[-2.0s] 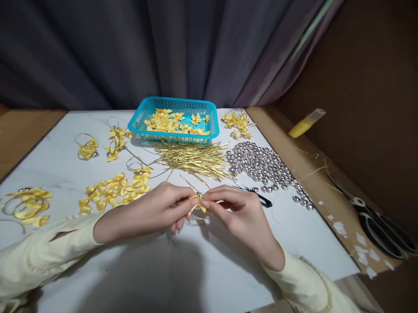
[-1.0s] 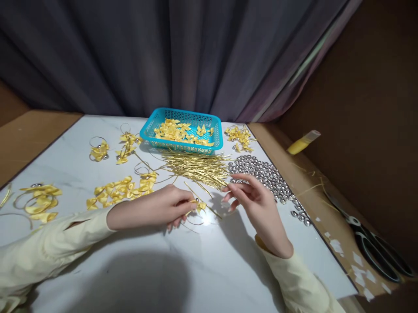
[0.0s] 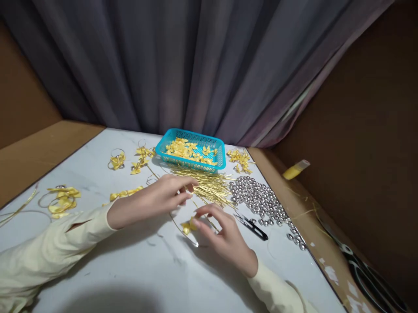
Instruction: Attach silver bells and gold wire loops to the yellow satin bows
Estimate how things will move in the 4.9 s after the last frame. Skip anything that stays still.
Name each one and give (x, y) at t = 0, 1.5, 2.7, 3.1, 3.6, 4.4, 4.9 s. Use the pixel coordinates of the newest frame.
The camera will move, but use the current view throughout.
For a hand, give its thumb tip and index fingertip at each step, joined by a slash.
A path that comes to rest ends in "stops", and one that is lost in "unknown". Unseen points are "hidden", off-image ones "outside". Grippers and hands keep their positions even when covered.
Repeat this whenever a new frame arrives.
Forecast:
thin gold cord: hidden (224, 163) (211, 192) (213, 207) (214, 214) (206, 211) (202, 212)
left hand: (190, 192)/(198, 189) (214, 174)/(219, 172) (212, 175)/(204, 190) (211, 203)/(208, 199) (209, 218)/(208, 222) (205, 215)/(200, 227) (195, 213)/(195, 226)
right hand: (195, 222)/(195, 210) (233, 154)/(227, 154) (220, 193)/(218, 184) (226, 211)/(225, 191) (224, 220)/(220, 198) (211, 219)/(210, 202) (203, 215)/(202, 220)

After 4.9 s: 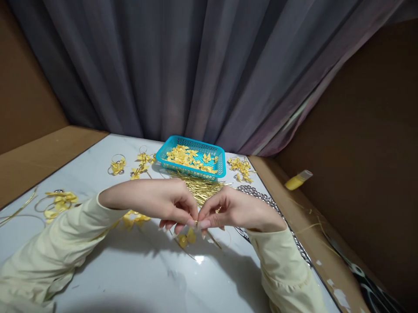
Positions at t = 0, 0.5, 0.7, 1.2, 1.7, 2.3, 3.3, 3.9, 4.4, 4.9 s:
thin gold cord: (197, 223) (197, 220) (202, 205) (205, 181) (207, 168) (213, 161) (196, 154) (209, 159) (213, 164) (208, 176)
left hand: (190, 225)/(190, 239) (195, 221)/(192, 235) (200, 207)/(198, 210) (204, 191)/(206, 189) (205, 165)/(203, 166) (206, 165)/(205, 173) (202, 156)/(195, 163) (209, 155)/(205, 170) (212, 165)/(211, 178) (210, 174)/(203, 194)
right hand: (199, 227)/(198, 233) (198, 224)/(198, 229) (201, 205)/(202, 209) (208, 181)/(206, 189) (216, 173)/(211, 182) (222, 170)/(219, 163) (225, 165)/(224, 178) (222, 162)/(220, 167) (220, 165)/(217, 162) (217, 180)/(206, 177)

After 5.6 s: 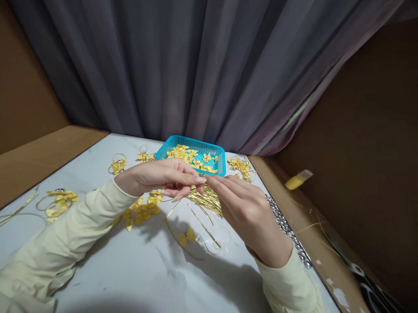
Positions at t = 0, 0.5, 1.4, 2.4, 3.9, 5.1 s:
thin gold cord: (206, 180) (204, 182) (207, 208) (204, 211) (206, 181) (207, 182)
left hand: (205, 181)/(198, 196) (207, 182)/(190, 200) (206, 202)/(194, 218) (201, 209)/(191, 227) (203, 185)/(209, 187) (196, 189)/(210, 186)
right hand: (217, 188)/(205, 180) (213, 187)/(204, 177) (208, 205)/(206, 209) (210, 210)/(207, 219) (217, 189)/(208, 185) (214, 186)/(208, 189)

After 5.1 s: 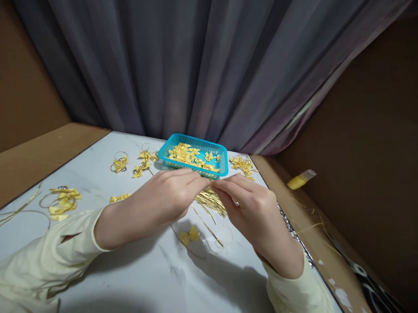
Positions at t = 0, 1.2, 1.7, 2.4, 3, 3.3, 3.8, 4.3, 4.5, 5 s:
yellow satin bow: (189, 236) (189, 236) (190, 235) (213, 218) (214, 227) (217, 225) (216, 210) (219, 222) (219, 223) (218, 228)
thin gold cord: (212, 183) (217, 186) (214, 231) (211, 239) (212, 246) (217, 243) (220, 230) (214, 240) (215, 241) (215, 245)
small silver bell: hidden hidden hidden hidden hidden (217, 222) (216, 206) (220, 219) (221, 220) (219, 224)
left hand: (200, 190)/(214, 188) (200, 176)/(205, 178) (193, 225)/(189, 234) (210, 216)/(208, 215) (213, 227)/(200, 235) (214, 224)/(202, 235) (210, 215)/(209, 215) (214, 225)/(210, 230) (214, 226)/(213, 231) (209, 229)/(213, 236)
right hand: (219, 187)/(212, 190) (230, 193)/(222, 200) (218, 231)/(216, 240) (211, 231)/(208, 231) (214, 235)/(208, 240) (220, 232)/(217, 235) (228, 245)/(224, 253) (220, 228)/(217, 233) (221, 228)/(217, 232) (224, 234)/(217, 238)

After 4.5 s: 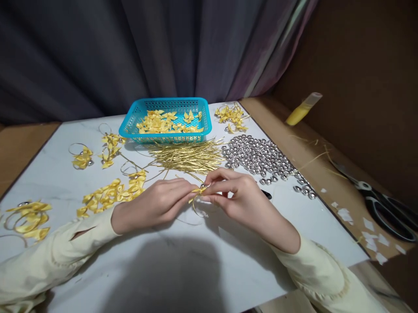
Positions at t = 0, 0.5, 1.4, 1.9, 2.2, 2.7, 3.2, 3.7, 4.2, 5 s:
yellow satin bow: (198, 191) (199, 197) (203, 197) (204, 195) (200, 197) (198, 198) (198, 199) (200, 201) stops
thin gold cord: (199, 210) (201, 214) (204, 214) (204, 213) (204, 212) (206, 211) (205, 213) (204, 215) (203, 217) (202, 220)
small silver bell: (202, 186) (202, 190) (204, 193) (202, 190) (201, 189) (200, 189) (200, 191) (202, 192) (202, 193) (202, 195)
left hand: (193, 196)/(197, 200) (189, 200)/(199, 205) (200, 203)/(197, 211) (199, 202)/(196, 210) (197, 196)/(190, 209) (197, 196)/(192, 210) (198, 198)/(194, 211) (198, 195)/(190, 216) (198, 197)/(190, 217) (200, 204)/(194, 216)
right hand: (204, 195)/(199, 201) (211, 199)/(203, 205) (213, 200)/(206, 210) (210, 200)/(208, 197) (212, 196)/(209, 198) (210, 194)/(206, 199) (207, 195)/(206, 203) (209, 198)/(207, 205) (210, 199)/(208, 206) (216, 199)/(211, 210)

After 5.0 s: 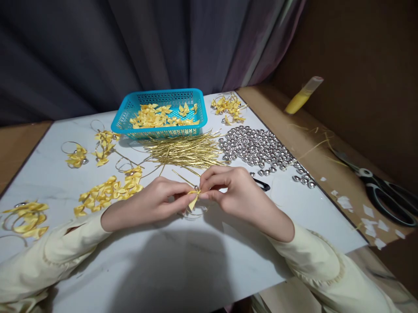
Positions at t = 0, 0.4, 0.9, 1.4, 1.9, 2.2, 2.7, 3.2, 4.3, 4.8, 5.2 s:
yellow satin bow: (194, 197) (192, 187) (188, 183) (180, 175) (163, 171) (160, 171) (168, 204) (160, 210) (174, 187) (180, 202) (176, 198)
thin gold cord: (197, 213) (197, 202) (191, 205) (196, 165) (263, 136) (330, 129) (311, 126) (286, 130) hidden hidden hidden
small silver bell: (197, 189) (191, 180) (186, 175) (176, 170) (174, 179) (173, 185) (169, 197) (164, 202) (176, 180) (178, 187) (179, 192)
left hand: (195, 197)/(190, 210) (190, 188)/(184, 203) (185, 191)/(186, 196) (176, 182)/(170, 194) (161, 166)/(146, 176) (160, 166)/(146, 177) (170, 200)/(158, 215) (162, 202)/(154, 221) (173, 182)/(170, 197) (179, 197)/(178, 211) (171, 195)/(174, 210)
right hand: (211, 191)/(205, 203) (207, 187)/(198, 192) (187, 187)/(190, 195) (215, 159)/(211, 164) (284, 127)/(282, 134) (402, 122)/(356, 121) unknown

